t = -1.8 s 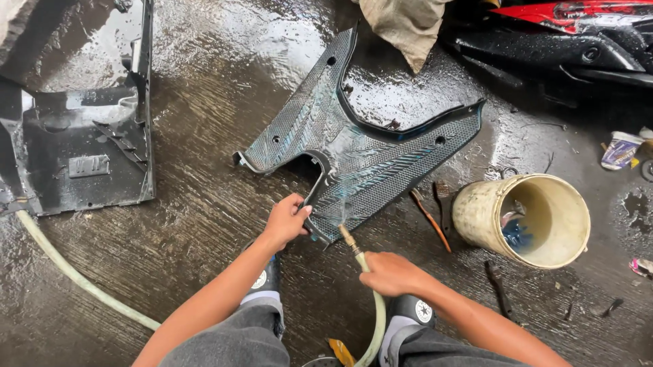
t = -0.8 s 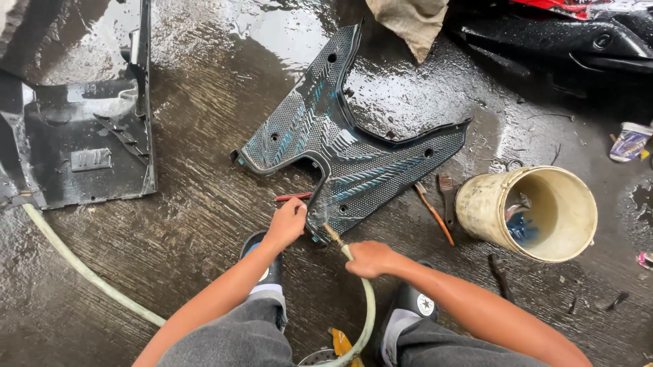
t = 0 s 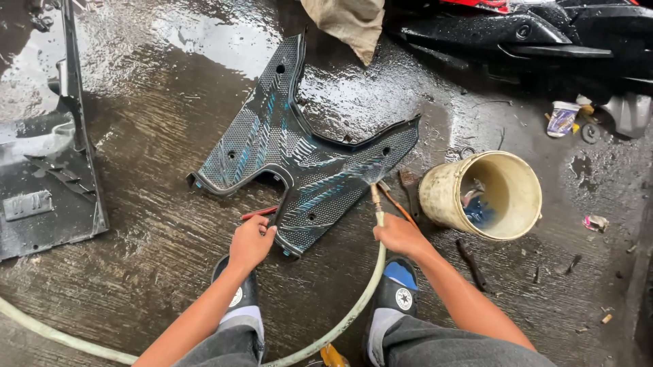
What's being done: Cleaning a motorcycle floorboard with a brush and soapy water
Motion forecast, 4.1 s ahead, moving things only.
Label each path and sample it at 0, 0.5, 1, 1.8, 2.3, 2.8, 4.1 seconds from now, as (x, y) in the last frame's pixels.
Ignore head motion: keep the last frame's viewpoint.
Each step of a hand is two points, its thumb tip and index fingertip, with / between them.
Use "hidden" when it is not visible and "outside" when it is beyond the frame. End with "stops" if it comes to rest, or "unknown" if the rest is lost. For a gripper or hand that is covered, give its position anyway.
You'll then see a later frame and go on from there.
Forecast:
black motorcycle floorboard with blue streaks: (301, 158) (300, 160) (306, 156) (306, 156) (299, 153) (296, 150) (280, 136)
pale green water hose with brass nozzle: (381, 260) (376, 257) (354, 277) (362, 273) (339, 286) stops
orange toothbrush: (399, 207) (399, 207) (399, 207) (399, 207) (393, 199) (396, 196) (377, 129)
left hand: (273, 231)/(268, 227) (271, 230)/(265, 225) (330, 215)/(324, 221) (289, 214)/(276, 202) (276, 211)/(274, 216) (268, 210)/(269, 214) (227, 199)/(227, 193)
right hand: (374, 236)/(382, 232) (371, 228)/(378, 224) (340, 253)/(350, 242) (361, 254)/(363, 244) (397, 212)/(403, 202) (402, 212)/(404, 207) (387, 138)/(381, 123)

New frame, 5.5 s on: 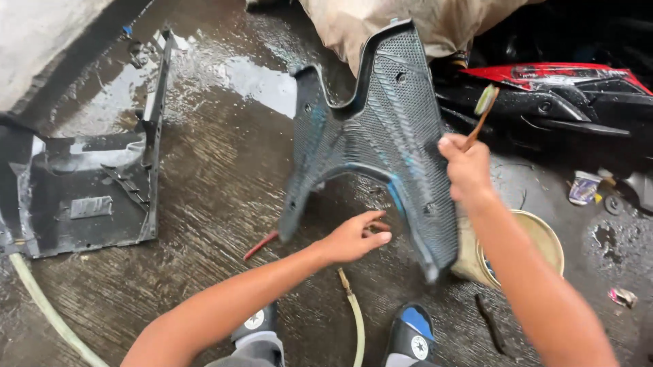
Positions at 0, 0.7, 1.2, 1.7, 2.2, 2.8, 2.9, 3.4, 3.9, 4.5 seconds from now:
black motorcycle floorboard with blue streaks: (367, 138) (381, 158) (392, 157) (397, 145) (395, 147) stops
orange toothbrush: (481, 120) (421, 216) (398, 223) (367, 230) (370, 224) (382, 212) (383, 212) (371, 219) (354, 236) (363, 234)
left hand: (387, 238)/(383, 215) (344, 241)/(344, 233) (341, 235)/(344, 231) (352, 226)/(357, 221) (347, 223)/(352, 218) (334, 260)/(334, 247) (332, 257)/(333, 247) (332, 257)/(333, 248) (333, 256)/(335, 243) (344, 234)/(343, 231)
right hand: (444, 143)/(445, 139) (428, 238)/(425, 228) (418, 226)/(413, 223) (384, 225)/(381, 225) (386, 222)/(385, 221) (400, 213)/(397, 211) (402, 214)/(398, 211) (391, 218)/(387, 216) (372, 232)/(369, 233) (380, 231)/(376, 229)

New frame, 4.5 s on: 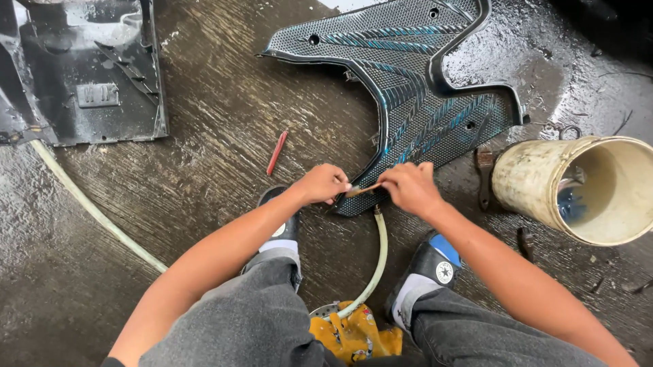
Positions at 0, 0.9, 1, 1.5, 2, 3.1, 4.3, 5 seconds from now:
orange toothbrush: (367, 189) (366, 202) (380, 182) (387, 179) (413, 142) (393, 136) (398, 133) (409, 156)
left hand: (347, 188)/(346, 184) (346, 186)/(345, 189) (346, 187)/(345, 190) (349, 185)/(347, 188) (348, 185)/(348, 183) (348, 185)/(364, 166) stops
right hand: (385, 186)/(382, 183) (384, 198)/(381, 197) (398, 182)/(395, 180) (404, 178)/(402, 176) (432, 146)/(429, 143) (403, 153)/(398, 147) (410, 147)/(407, 142) (431, 153)/(428, 150)

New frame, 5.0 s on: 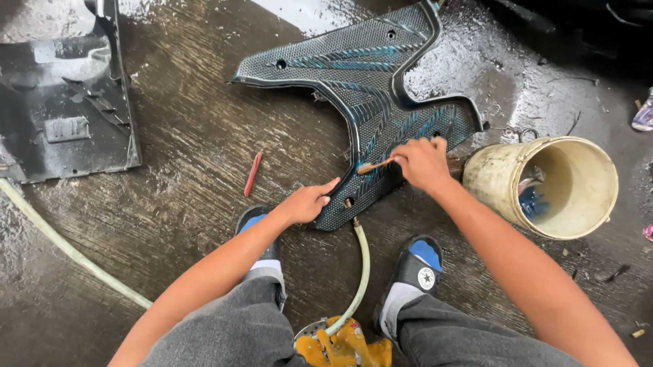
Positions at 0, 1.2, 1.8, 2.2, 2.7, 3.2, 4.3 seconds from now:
orange toothbrush: (379, 165) (373, 163) (347, 201) (344, 214) (358, 200) (363, 200) (365, 207)
left hand: (326, 198)/(339, 180) (327, 198)/(338, 181) (323, 198)/(329, 191) (324, 200)/(322, 205) stops
right hand: (398, 161)/(395, 159) (392, 156)/(391, 155) (362, 196)/(362, 195) (360, 208)/(360, 206) (375, 198)/(374, 196) (381, 199)/(379, 196) (383, 204)/(382, 203)

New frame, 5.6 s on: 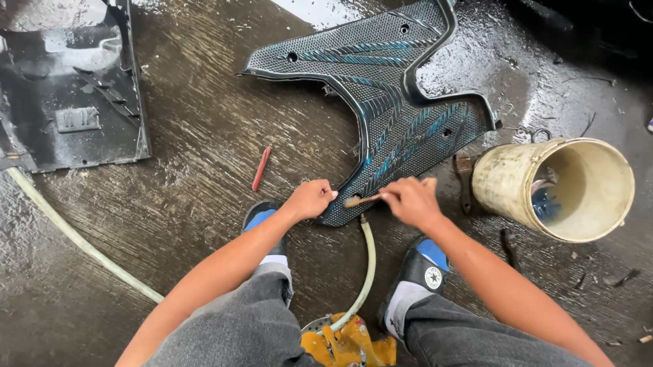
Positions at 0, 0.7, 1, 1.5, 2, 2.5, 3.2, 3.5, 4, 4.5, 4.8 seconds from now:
orange toothbrush: (366, 199) (367, 194) (369, 189) (366, 199) (385, 186) (389, 192) (371, 208) (375, 203) (379, 207) (415, 181) (400, 185)
left hand: (331, 196)/(327, 201) (332, 196)/(328, 200) (332, 195)/(327, 202) (332, 196)/(328, 202) (330, 196)/(326, 202) (331, 195)/(328, 199) (336, 196)/(338, 190) (339, 200)/(331, 194) stops
right hand: (385, 197)/(384, 196) (385, 193)/(384, 191) (387, 187)/(387, 186) (385, 199)/(382, 197) (404, 188)/(403, 186) (407, 195)/(406, 191) (387, 208)/(386, 206) (391, 205)/(390, 204) (396, 207)/(394, 206) (432, 190)/(430, 187) (417, 191)/(417, 192)

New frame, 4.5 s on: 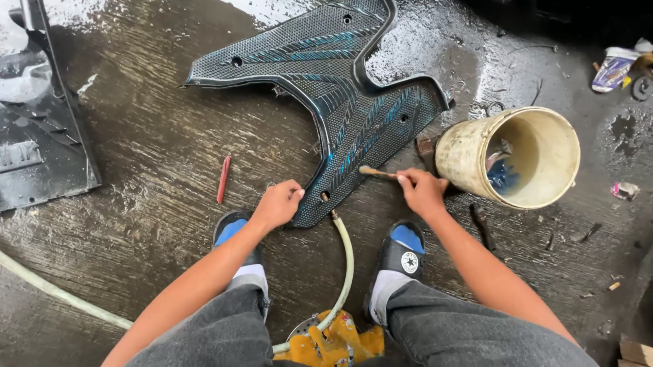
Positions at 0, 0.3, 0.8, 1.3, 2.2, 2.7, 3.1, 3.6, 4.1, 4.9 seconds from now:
orange toothbrush: (383, 173) (368, 179) (376, 170) (364, 180) (351, 177) (369, 160) (373, 157) (359, 170) (376, 164) (365, 194)
right hand: (400, 180)/(397, 178) (385, 183)/(385, 184) (393, 176)/(392, 176) (381, 183)/(379, 183) (369, 178)/(370, 177) (386, 169)/(387, 169) (392, 167)/(389, 166) (377, 178)/(376, 179) (392, 177)/(391, 177) (383, 196)/(383, 200)

